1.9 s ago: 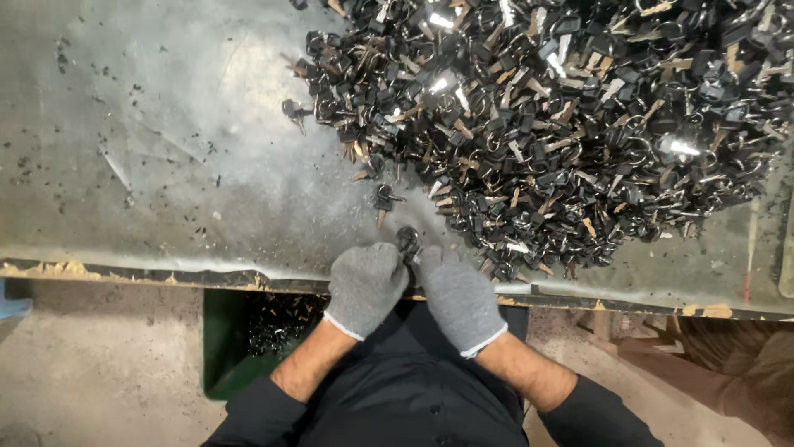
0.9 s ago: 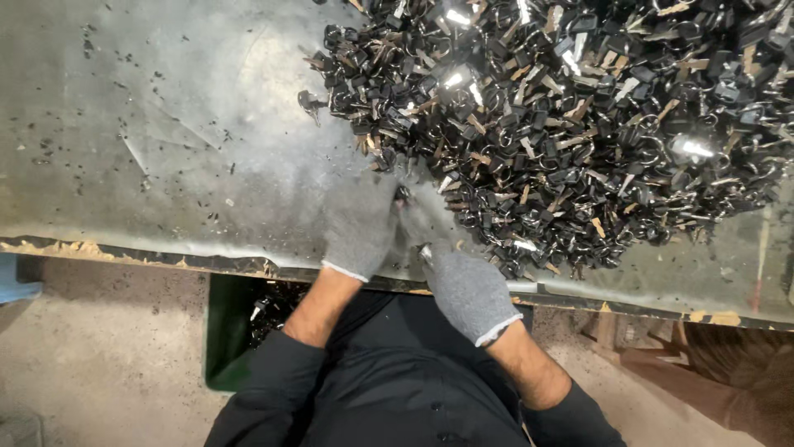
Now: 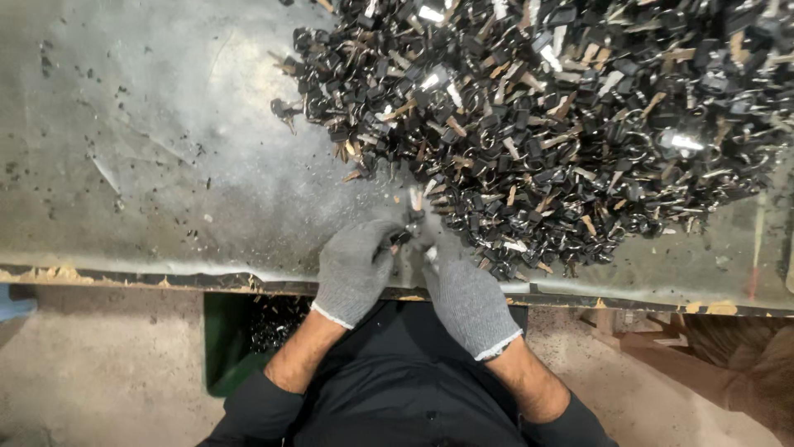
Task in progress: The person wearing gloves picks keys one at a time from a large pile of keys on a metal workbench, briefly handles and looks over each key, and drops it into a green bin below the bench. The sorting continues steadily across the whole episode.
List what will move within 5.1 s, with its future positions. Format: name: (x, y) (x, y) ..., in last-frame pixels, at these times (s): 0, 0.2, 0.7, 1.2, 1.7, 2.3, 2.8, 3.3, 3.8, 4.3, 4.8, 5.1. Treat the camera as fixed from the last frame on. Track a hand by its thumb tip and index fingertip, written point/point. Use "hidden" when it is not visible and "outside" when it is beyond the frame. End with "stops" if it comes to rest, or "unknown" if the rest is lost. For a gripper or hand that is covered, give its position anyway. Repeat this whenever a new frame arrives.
black-headed keys on a ring: (409, 223) (405, 226) (406, 230) (411, 244) (404, 240) (414, 228) (417, 228) (415, 226) (413, 223) (416, 226) (412, 223) (413, 240)
small metal hand tool: (431, 253) (421, 248) (418, 242) (417, 259) (404, 279) (413, 246) (415, 245) (416, 244) (427, 237) (417, 239) (417, 239) (429, 251)
left hand: (392, 247)/(397, 224) (387, 263)/(397, 237) (392, 252)/(404, 233) (398, 259)/(392, 262) (398, 246)/(404, 224) (399, 256)/(397, 242) (397, 247)/(407, 222) (392, 244)/(397, 231) (397, 249)/(400, 228) (399, 245)/(399, 235) (393, 250)/(393, 222) (397, 254)/(387, 253)
right hand: (426, 266)/(444, 249) (420, 266)/(432, 228) (429, 250)/(438, 229) (436, 266)/(441, 262) (408, 292)/(418, 276) (423, 260)/(430, 249) (437, 254)/(442, 239) (424, 255)/(438, 233) (424, 252)/(432, 204) (426, 253)/(436, 241) (414, 253)/(423, 227) (439, 267)/(447, 262)

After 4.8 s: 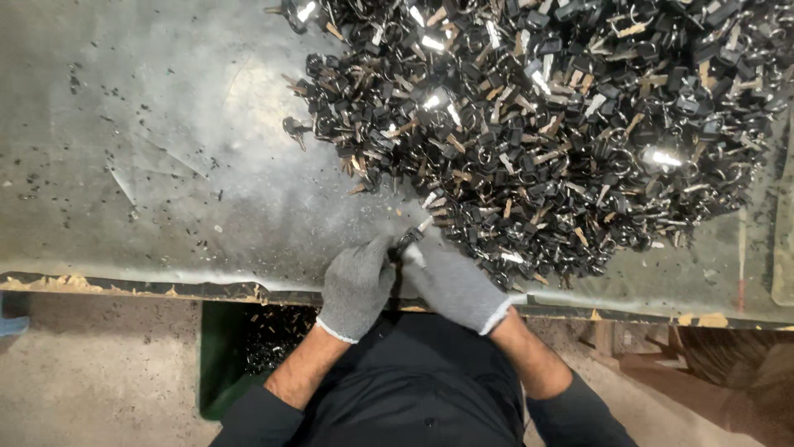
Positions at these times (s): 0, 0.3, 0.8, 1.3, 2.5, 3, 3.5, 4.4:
black-headed keys on a ring: (408, 238) (409, 255) (407, 252) hidden hidden hidden hidden hidden
black-headed keys on a ring: (368, 185) (368, 185) (368, 185) (362, 184) (403, 237) (405, 230) (401, 234) (400, 240)
small metal hand tool: (413, 253) (424, 266) (416, 262) (409, 263) (419, 251) (412, 253) (407, 257) (407, 269)
left hand: (390, 264)/(390, 237) (394, 268)/(385, 266) (397, 271)/(387, 277) (365, 188)/(357, 177) (388, 254)/(389, 233) (386, 254)/(392, 220) (384, 258)/(397, 240) (386, 261)/(389, 248)
right hand: (410, 267)/(419, 243) (433, 281)/(441, 276) (425, 268)/(435, 252) (410, 281)/(424, 263) (421, 265)/(431, 244) (426, 257)/(433, 229) (425, 272)/(422, 255) (430, 279)/(430, 268)

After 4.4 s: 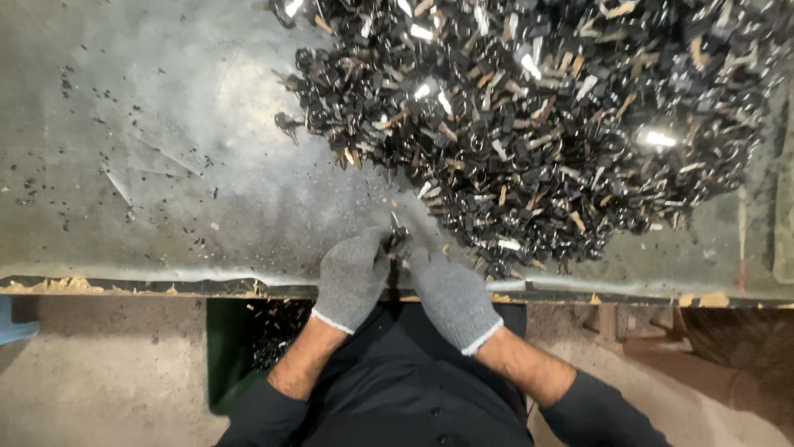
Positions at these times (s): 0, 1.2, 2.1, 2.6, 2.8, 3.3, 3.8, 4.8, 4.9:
black-headed keys on a ring: hidden (399, 210) (404, 237) (406, 230) (413, 229) (405, 236) (403, 238) hidden hidden
small metal hand tool: (406, 262) (427, 260) (409, 246) (414, 241) (408, 250) (419, 263) (418, 249) (428, 240) (420, 255)
left hand: (383, 255)/(386, 242) (393, 240)/(381, 207) (390, 250)/(400, 231) (390, 249)/(395, 229) (390, 255)/(402, 233) (396, 258)/(384, 262) (391, 261)/(380, 254) (401, 244)/(406, 218) (392, 251)/(385, 222)
right hand: (429, 272)/(428, 261) (424, 277)/(442, 257) (423, 257)/(429, 252) (424, 257)/(433, 243) (426, 262)/(429, 251) (431, 274)/(434, 257) (422, 261)/(433, 241) (431, 265)/(437, 252) (421, 269)/(431, 245)

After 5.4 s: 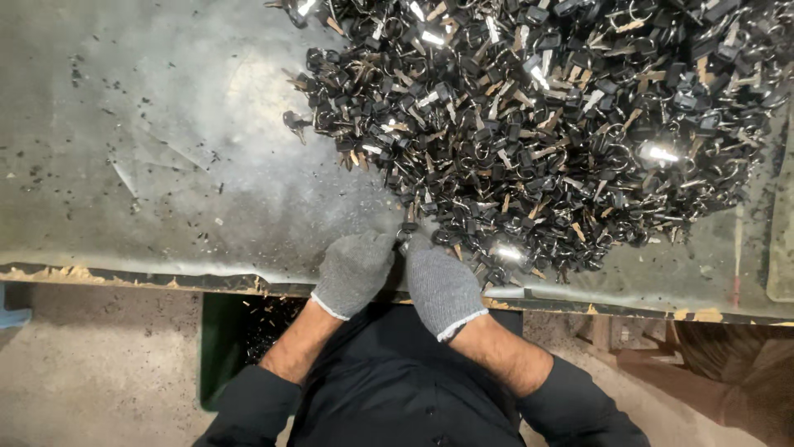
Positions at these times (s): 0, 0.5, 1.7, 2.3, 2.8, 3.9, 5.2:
black-headed keys on a ring: (407, 230) (406, 231) (405, 246) hidden hidden hidden hidden
small metal hand tool: (404, 246) (408, 248) (404, 261) (404, 269) (414, 256) (408, 250) (394, 244)
left hand: (386, 252)/(386, 242) (387, 249)/(393, 226) (388, 266)/(383, 267) (419, 225)/(415, 209) (382, 251)/(384, 228) (385, 249)/(383, 234) (377, 247)/(387, 221)
right hand: (420, 271)/(421, 249) (419, 260)/(422, 235) (409, 276)/(418, 259) (411, 286)/(415, 245) (409, 271)/(419, 247) (408, 267)/(419, 239) (398, 259)/(409, 233)

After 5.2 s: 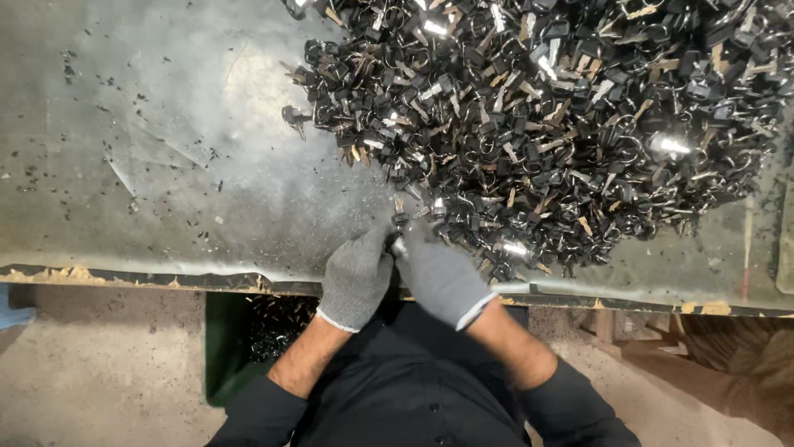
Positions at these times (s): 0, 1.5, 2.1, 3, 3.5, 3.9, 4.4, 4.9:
black-headed keys on a ring: (399, 225) (405, 243) hidden hidden hidden hidden hidden hidden
black-headed keys on a ring: hidden hidden hidden hidden (420, 212) (401, 230) (410, 233) (410, 232)
small metal hand tool: (399, 247) (407, 259) (436, 249) (407, 242) (417, 260) (424, 245) (413, 241) (400, 266)
left hand: (382, 250)/(392, 224) (394, 265)/(386, 266) (395, 249)/(389, 227) (387, 249)/(392, 238) (414, 213)/(414, 203) (394, 245)/(398, 222) (397, 249)/(400, 235) (406, 232)/(413, 209)
right hand: (404, 262)/(414, 235) (405, 272)/(423, 226) (430, 268)/(440, 261) (415, 252)/(418, 217) (418, 276)/(431, 246) (422, 264)/(433, 243) (425, 259)/(426, 238) (411, 277)/(423, 269)

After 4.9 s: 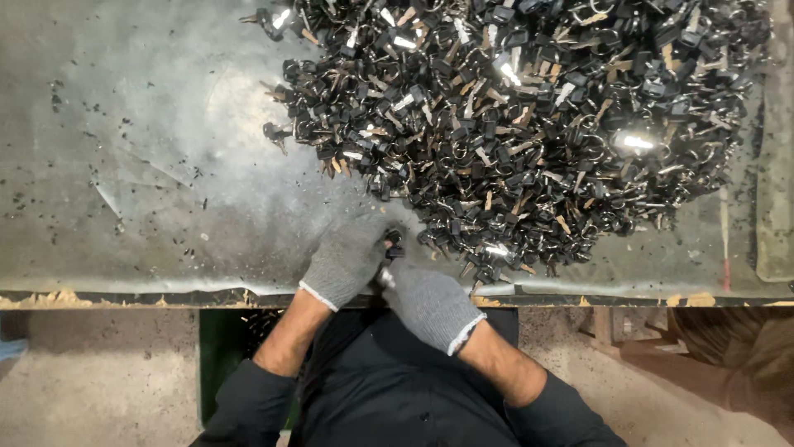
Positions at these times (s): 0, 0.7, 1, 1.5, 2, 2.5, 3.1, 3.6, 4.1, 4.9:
small metal hand tool: (387, 277) (405, 258) (413, 249) (403, 255) (393, 260) (396, 264) (397, 262) (403, 253) (404, 256) (406, 266)
left hand: (390, 243)/(396, 220) (379, 261)/(392, 234) (381, 262)/(387, 237) (376, 258)/(390, 240) (374, 260)/(388, 239) (380, 268)/(391, 245) (376, 264)/(386, 245) (373, 266)/(378, 238) (379, 270)/(385, 238) (383, 271)/(379, 265)
right hand: (399, 288)/(410, 279) (408, 274)/(413, 264) (411, 268)/(423, 261) (414, 263)/(419, 257) (412, 274)/(413, 263) (416, 280)/(416, 263) (414, 273)/(413, 264) (402, 272)/(415, 230) (398, 266)/(411, 242) (415, 280)/(425, 251)

